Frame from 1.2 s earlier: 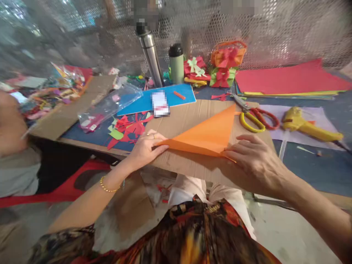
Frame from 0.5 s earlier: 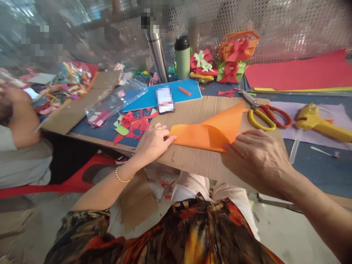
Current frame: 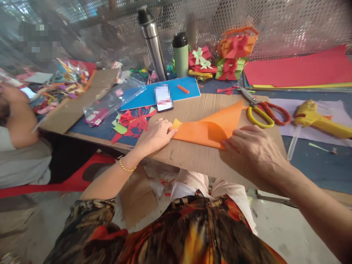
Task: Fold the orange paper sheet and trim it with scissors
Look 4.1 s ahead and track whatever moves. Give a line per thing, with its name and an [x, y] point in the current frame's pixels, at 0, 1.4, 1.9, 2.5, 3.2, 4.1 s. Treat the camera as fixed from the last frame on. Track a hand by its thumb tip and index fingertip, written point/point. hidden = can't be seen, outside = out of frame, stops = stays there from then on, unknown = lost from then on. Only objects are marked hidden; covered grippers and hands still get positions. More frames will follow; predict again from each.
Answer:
left hand: [174, 130]/[166, 135] [174, 130]/[163, 133] [173, 132]/[168, 130] [173, 131]/[176, 117] [179, 134]/[190, 134] [177, 137]/[197, 139]
right hand: [227, 144]/[235, 155] [226, 139]/[235, 145] [226, 139]/[234, 145] [225, 139]/[234, 145] [226, 138]/[239, 142] [224, 138]/[238, 144]

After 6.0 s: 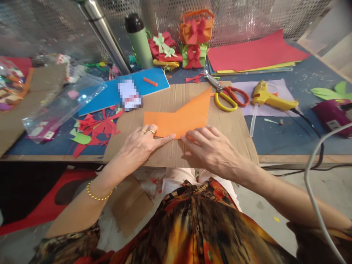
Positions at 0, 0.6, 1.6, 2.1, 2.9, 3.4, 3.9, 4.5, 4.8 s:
left hand: [154, 139]/[173, 134] [152, 138]/[173, 135] [120, 138]/[138, 133] [164, 148]/[167, 138] [168, 151]/[169, 135] [154, 146]/[158, 138] [149, 148]/[154, 138] [156, 154]/[159, 142] [156, 154]/[157, 141]
right hand: [186, 151]/[185, 144] [201, 148]/[204, 148] [179, 151]/[181, 145] [176, 150]/[180, 145] [193, 154]/[198, 152] [194, 153]/[200, 153] [194, 152]/[199, 151] [199, 153]/[204, 150] [199, 150]/[204, 150]

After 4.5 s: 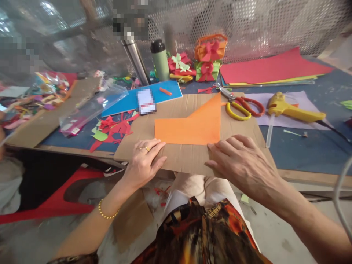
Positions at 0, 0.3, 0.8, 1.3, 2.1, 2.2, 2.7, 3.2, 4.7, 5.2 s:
orange paper sheet: [193, 128] [193, 128] [193, 127] [193, 126] [194, 128] [195, 129] [195, 129] [194, 128] [195, 136] [197, 135]
red and yellow handled scissors: [238, 103] [238, 103] [238, 103] [238, 103] [236, 96] [239, 95] [296, 156] [269, 129] [260, 143] [265, 146]
left hand: [164, 155]/[168, 144] [164, 156]/[166, 143] [194, 153]/[188, 143] [182, 152]/[180, 142] [182, 153]/[180, 142] [181, 153]/[180, 143] [185, 151]/[183, 141] [183, 148]/[185, 138] [179, 154]/[180, 138] [182, 135]/[186, 124]
right hand: [208, 159]/[214, 157] [208, 156]/[214, 157] [205, 157]/[213, 158] [218, 143]/[220, 148] [240, 97]/[240, 94] [244, 96]/[247, 85] [279, 170]/[266, 138] [259, 140]/[267, 108] [256, 143]/[240, 130] [265, 145]/[244, 134]

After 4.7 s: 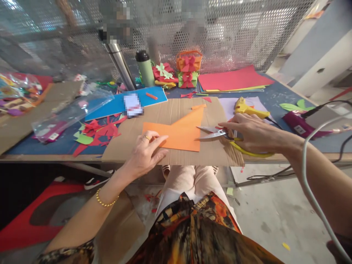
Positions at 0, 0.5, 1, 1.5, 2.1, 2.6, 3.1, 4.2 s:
red and yellow handled scissors: [230, 136] [233, 138] [234, 150] [224, 163] [221, 167] [223, 172] [215, 166] [209, 164]
left hand: [166, 150]/[166, 137] [168, 134]/[172, 124] [171, 138]/[173, 124] [178, 146]/[177, 132] [187, 140]/[188, 131] [186, 140]/[189, 130] [186, 139]/[189, 130] [185, 135]/[190, 132]
right hand: [227, 136]/[216, 128] [233, 137]/[219, 131] [230, 149]/[212, 139] [225, 164]/[208, 152] [224, 167]/[207, 153] [226, 175]/[210, 158] [216, 167]/[201, 152] [211, 166]/[196, 152]

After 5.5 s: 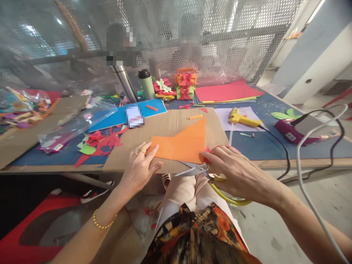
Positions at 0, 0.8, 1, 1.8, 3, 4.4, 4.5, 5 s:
orange paper sheet: [184, 144] [193, 148] [191, 146] [196, 147] [192, 145] [189, 143] [189, 142] [194, 146]
red and yellow handled scissors: [211, 173] [222, 172] [221, 170] [219, 176] [206, 173] [191, 172] [189, 171] [202, 192]
left hand: [161, 163]/[158, 146] [181, 176]/[173, 150] [183, 166]/[172, 157] [171, 148]/[185, 148] [171, 147]/[185, 150] [171, 148]/[186, 150] stops
right hand: [215, 172]/[202, 161] [222, 171]/[220, 167] [223, 172]/[217, 165] [221, 174]/[211, 170] [204, 174]/[197, 167] [192, 172]/[186, 169] [189, 171]/[184, 167] [201, 189]/[187, 180]

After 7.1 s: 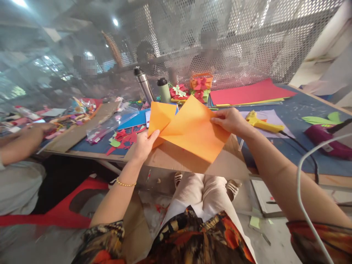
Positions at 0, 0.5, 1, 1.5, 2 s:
orange paper sheet: [190, 132] [197, 130] [197, 129] [194, 112] [184, 136]
left hand: [159, 129]/[160, 130] [185, 138]/[194, 130] [197, 140]/[192, 127] [184, 115]/[183, 114] [188, 89]/[191, 83]

